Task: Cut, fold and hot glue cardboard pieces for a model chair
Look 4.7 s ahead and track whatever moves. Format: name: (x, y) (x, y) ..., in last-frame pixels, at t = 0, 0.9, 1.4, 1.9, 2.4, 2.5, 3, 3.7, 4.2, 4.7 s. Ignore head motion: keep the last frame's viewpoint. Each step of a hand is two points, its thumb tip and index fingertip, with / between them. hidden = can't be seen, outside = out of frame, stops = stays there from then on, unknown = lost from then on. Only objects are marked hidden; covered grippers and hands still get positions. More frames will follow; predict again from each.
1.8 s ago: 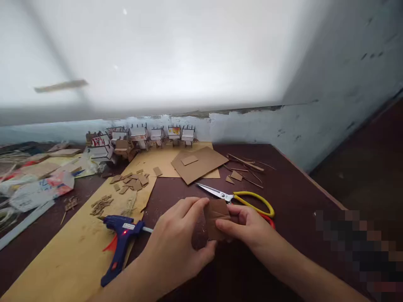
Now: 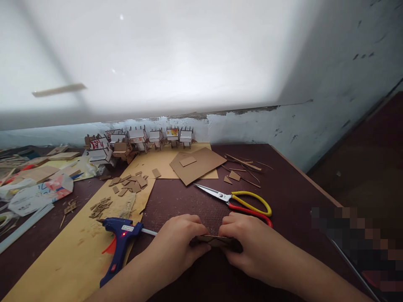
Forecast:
small layered brown cardboard piece: (213, 241) (208, 229) (206, 227) (207, 229) (207, 230) (207, 230) (208, 230) (206, 228) (205, 228) (201, 227)
left hand: (206, 246)/(206, 250) (218, 243)/(217, 248) (221, 246)/(217, 247) (221, 250)/(217, 246) (220, 249)/(217, 245) (220, 249)/(216, 246) (220, 252)/(216, 249) (220, 249)/(216, 243) (218, 251)/(217, 250) (207, 240)/(204, 246)
right hand: (229, 247)/(231, 255) (221, 225)/(217, 232) (221, 220)/(212, 215) (227, 220)/(211, 212) (228, 220)/(214, 215) (228, 220)/(213, 215) (228, 226)/(208, 209) (227, 224)/(210, 214) (223, 225)/(207, 215) (220, 227)/(208, 221)

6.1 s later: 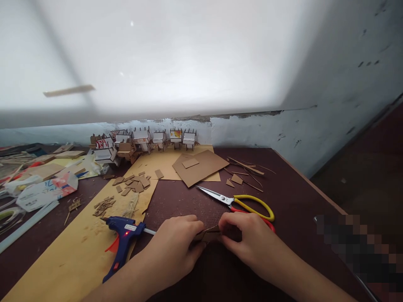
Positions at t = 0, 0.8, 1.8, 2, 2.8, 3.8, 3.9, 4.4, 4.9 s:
small layered brown cardboard piece: (210, 235) (212, 235) (212, 236) (213, 236) (208, 220) (205, 219) (205, 223) (215, 243) (212, 243)
left hand: (201, 243)/(196, 247) (200, 241)/(199, 247) (201, 241)/(198, 248) (199, 243)/(198, 248) (213, 233)/(211, 236) (206, 226)/(201, 237) (204, 227)/(203, 236) (205, 252)/(217, 232) (217, 229)/(222, 221)
right hand: (228, 235)/(223, 238) (227, 237)/(221, 238) (228, 238)/(220, 239) (227, 238)/(221, 242) (217, 221)/(216, 226) (219, 213)/(218, 218) (224, 204)/(223, 220) (213, 226)/(229, 239) (215, 232)/(221, 241)

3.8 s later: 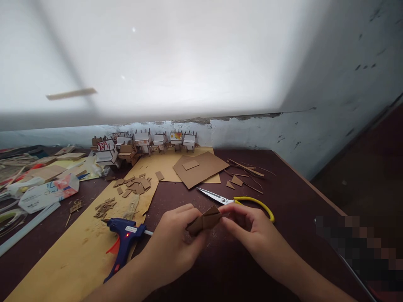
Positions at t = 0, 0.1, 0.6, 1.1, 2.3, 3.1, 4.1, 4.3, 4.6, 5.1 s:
small layered brown cardboard piece: (205, 221) (205, 225) (215, 245) (212, 245) (194, 212) (192, 207) (187, 201) stops
scissors with red and yellow handles: (232, 202) (232, 202) (232, 202) (232, 202) (232, 205) (236, 204) (227, 213) (221, 222) (218, 229) (218, 229)
left hand: (206, 228)/(201, 239) (204, 229)/(204, 237) (205, 253)/(217, 234) (217, 231)/(222, 222) (196, 199)/(196, 193) (194, 195)/(193, 190) (185, 191)/(185, 183) (184, 191)/(182, 182) stops
right hand: (219, 215)/(218, 220) (224, 206)/(223, 222) (213, 227)/(229, 241) (215, 234)/(221, 243) (246, 216)/(244, 210) (253, 218)/(249, 213) (217, 215)/(230, 244) (210, 225)/(231, 254) (202, 239)/(230, 259) (202, 238)/(226, 265)

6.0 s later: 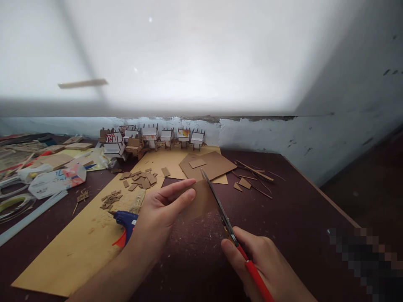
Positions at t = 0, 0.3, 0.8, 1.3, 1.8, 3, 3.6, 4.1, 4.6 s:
small layered brown cardboard piece: (198, 199) (198, 199) (199, 199) (238, 233) (226, 228) (217, 236) (219, 238) stops
scissors with red and yellow handles: (230, 230) (229, 228) (244, 210) (249, 205) (253, 202) (234, 216) stops
left hand: (197, 190)/(194, 180) (197, 188)/(194, 179) (199, 191)/(196, 184) (218, 252)/(256, 235) (227, 239)/(224, 202) (211, 241)/(217, 240) (211, 241)/(215, 242) stops
right hand: (214, 241)/(240, 268) (215, 236)/(240, 265) (230, 213)/(245, 244) (238, 212)/(259, 267) (233, 214)/(244, 237) (242, 239)/(238, 246) (233, 245)/(233, 255) (235, 246)/(237, 257) (234, 244)/(235, 259)

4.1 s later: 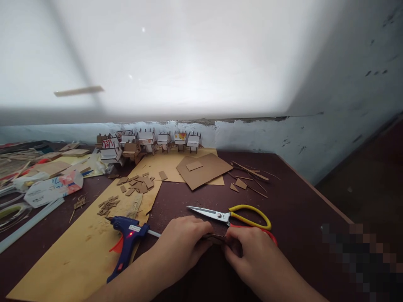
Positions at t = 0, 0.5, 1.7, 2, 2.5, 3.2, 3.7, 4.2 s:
small layered brown cardboard piece: (215, 238) (216, 239) (218, 239) (217, 239) (217, 221) (222, 224) (226, 222) (230, 222)
left hand: (208, 241)/(211, 243) (208, 242)/(211, 245) (209, 241)/(208, 246) (211, 241)/(208, 246) (218, 230)/(208, 215) (220, 232)/(214, 215) (217, 246)/(217, 202) (220, 243)/(217, 202)
right hand: (231, 246)/(233, 258) (230, 245)/(231, 259) (229, 243)/(229, 257) (224, 240)/(224, 253) (216, 243)/(221, 248) (218, 237)/(218, 240) (218, 227)/(220, 234) (222, 226)/(221, 232)

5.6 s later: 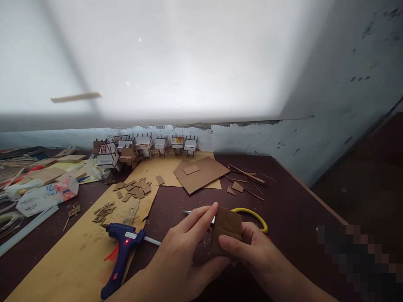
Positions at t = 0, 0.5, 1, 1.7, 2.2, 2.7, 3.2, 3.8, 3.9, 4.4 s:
small layered brown cardboard piece: (227, 231) (231, 222) (228, 228) (217, 223) (215, 225) (199, 208) (182, 193) (177, 187) (184, 189) (187, 181)
scissors with red and yellow handles: (226, 220) (226, 220) (226, 220) (226, 220) (226, 220) (227, 224) (226, 223) (238, 192) (241, 198) (235, 211)
left hand: (220, 255)/(222, 204) (212, 239)/(223, 233) (211, 229)/(213, 226) (218, 232)/(218, 234) (218, 230)/(217, 241) (207, 213)/(209, 219) (187, 195)/(181, 213) (182, 191)/(177, 209) (187, 192)/(181, 209) (193, 185)/(193, 183)
right hand: (218, 233)/(214, 236) (223, 222)/(227, 236) (217, 234)/(217, 235) (218, 231)/(211, 225) (218, 232)/(213, 242) (229, 223)/(223, 222) (245, 234)/(230, 220) (240, 212)/(252, 218) (236, 210)/(248, 219) (229, 219)/(227, 240)

